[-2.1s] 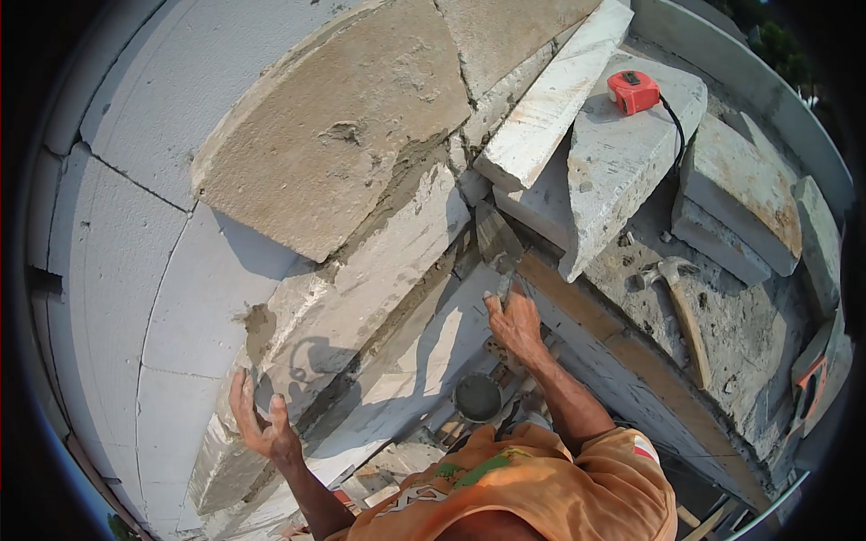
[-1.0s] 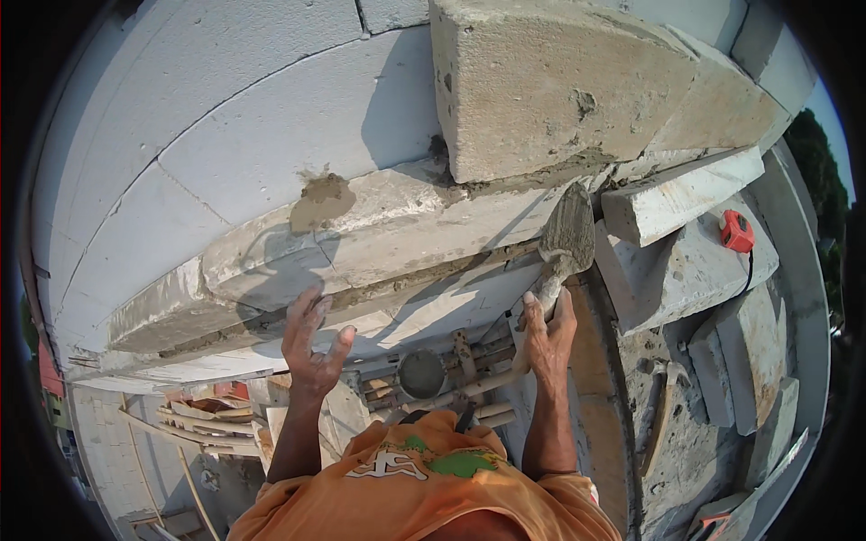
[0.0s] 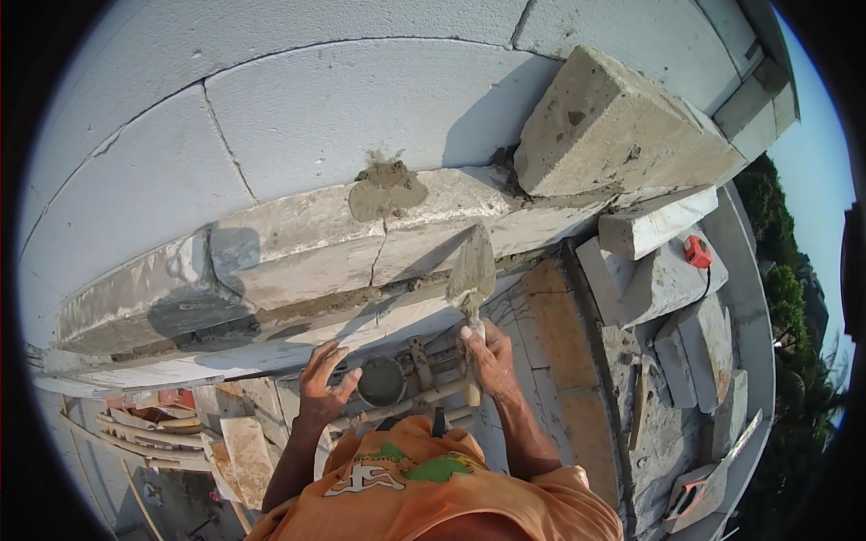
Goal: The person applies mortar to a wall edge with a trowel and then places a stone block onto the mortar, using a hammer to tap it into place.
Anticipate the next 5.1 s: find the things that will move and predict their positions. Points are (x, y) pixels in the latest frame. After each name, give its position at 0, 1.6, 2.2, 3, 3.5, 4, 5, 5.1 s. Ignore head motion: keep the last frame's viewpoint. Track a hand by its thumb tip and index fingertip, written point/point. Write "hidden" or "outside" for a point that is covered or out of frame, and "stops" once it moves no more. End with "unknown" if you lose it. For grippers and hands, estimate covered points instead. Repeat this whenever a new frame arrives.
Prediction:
mortar trowel with wooden handle: (471, 287) (643, 171) (557, 224) (539, 206) (533, 202) (544, 193) (261, 375) (266, 379)
left hand: (354, 373)/(343, 349) (316, 387)/(306, 368) (315, 387)/(306, 371) (316, 383)/(307, 366) (307, 396)/(299, 381) (300, 392)/(291, 376) (269, 441)/(265, 436) (273, 448)/(271, 443)
right hand: (469, 325)/(468, 335) (596, 182)/(589, 154) (568, 249)/(589, 259) (532, 248)/(551, 244) (515, 254)/(555, 244) (544, 232)/(561, 246) (287, 407)/(293, 388) (297, 407)/(294, 378)

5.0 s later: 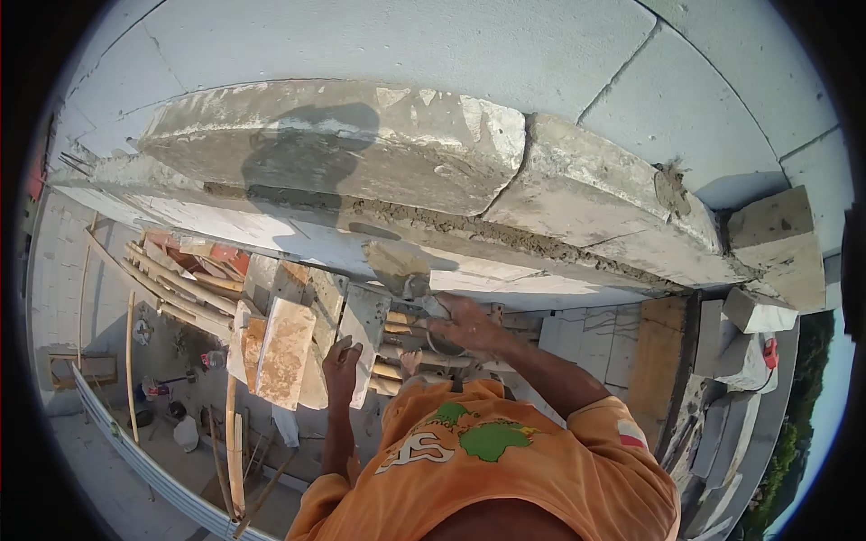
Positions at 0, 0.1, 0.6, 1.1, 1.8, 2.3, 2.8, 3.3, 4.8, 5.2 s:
mortar trowel with wooden handle: (409, 280) (410, 286) (531, 352) (519, 366) (457, 350) (437, 339) (462, 350) (532, 362) (737, 268) (748, 300)
left hand: (357, 348)/(351, 340) (351, 355)/(349, 349) (363, 326)/(358, 319) (393, 292)/(393, 275) (360, 355)/(354, 345) (360, 354)/(353, 346) (367, 350)/(361, 340) (421, 296)/(420, 282) (433, 312)/(428, 317) (418, 320)/(416, 320)
right hand: (428, 325)/(433, 307) (432, 328)/(439, 297) (522, 383)/(531, 375) (506, 391)/(512, 389) (455, 361)/(453, 362) (433, 353)/(434, 352) (466, 365)/(467, 357) (543, 400)/(548, 384) (753, 293)/(742, 310) (765, 329)/(751, 339)

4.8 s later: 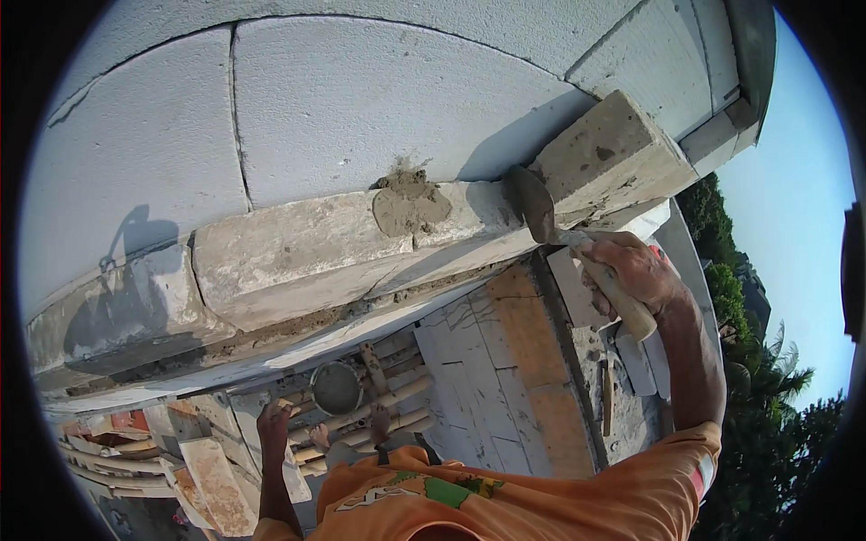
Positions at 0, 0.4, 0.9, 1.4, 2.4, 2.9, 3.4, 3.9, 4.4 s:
mortar trowel with wooden handle: (552, 227) (585, 256) (560, 241) (542, 256) (496, 266) (508, 272) (676, 285) (711, 293) (697, 247)
left hand: (286, 408)/(285, 413) (282, 418)/(282, 416) (278, 404)/(277, 401) (282, 412)/(280, 406) (283, 416)/(275, 408) (383, 368)/(337, 317) (573, 187)/(512, 119) (583, 172)/(531, 114) (562, 149)/(517, 108)
right hand: (587, 247)/(583, 269) (623, 280)/(610, 295) (591, 274)/(586, 256) (590, 284)/(576, 280) (510, 323)/(525, 292) (500, 319)/(514, 299) (657, 300)/(659, 288) (702, 290)/(699, 286) (699, 243)/(691, 245)

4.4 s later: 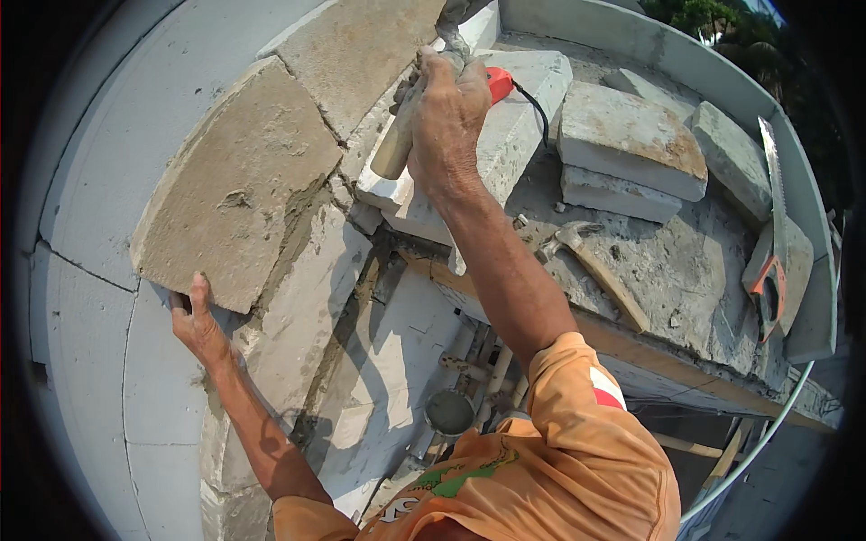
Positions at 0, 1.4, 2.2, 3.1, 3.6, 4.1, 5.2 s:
mortar trowel with wooden handle: (447, 54) (424, 52) (399, 52) (410, 43) (443, 70) (412, 199) (429, 355)
right hand: (435, 51)/(441, 63) (389, 45)/(411, 50) (370, 47)/(400, 33) (377, 44)/(410, 36) (412, 80)/(432, 79) (422, 261)/(436, 250) (443, 379)/(452, 367)

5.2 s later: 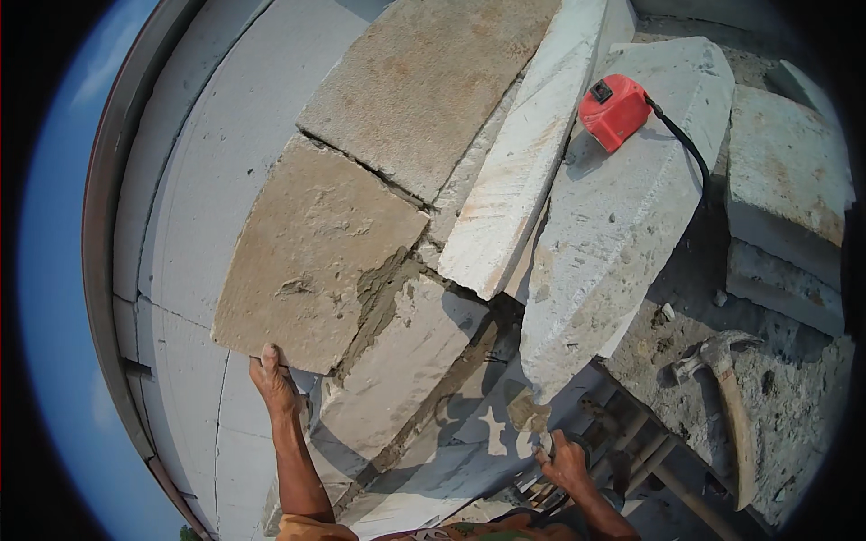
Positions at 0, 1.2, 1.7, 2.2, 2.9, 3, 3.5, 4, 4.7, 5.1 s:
mortar trowel with wooden handle: (533, 422) (279, 327) (643, 322) hidden hidden hidden hidden hidden hidden hidden
small stone chip: hidden hidden hidden (725, 285) (743, 277) (736, 268) (573, 165) (325, 100) (331, 116) (341, 106)
left hand: (267, 343)/(269, 340) (284, 335)/(281, 315) (289, 327)/(283, 313) (286, 324)/(284, 308) (287, 325)/(288, 310) (288, 324)/(287, 309) (287, 333)/(284, 315) (296, 329)/(291, 312) stops
right hand: (537, 451)/(553, 440) (406, 331)/(442, 247) (719, 349)/(746, 260) unknown

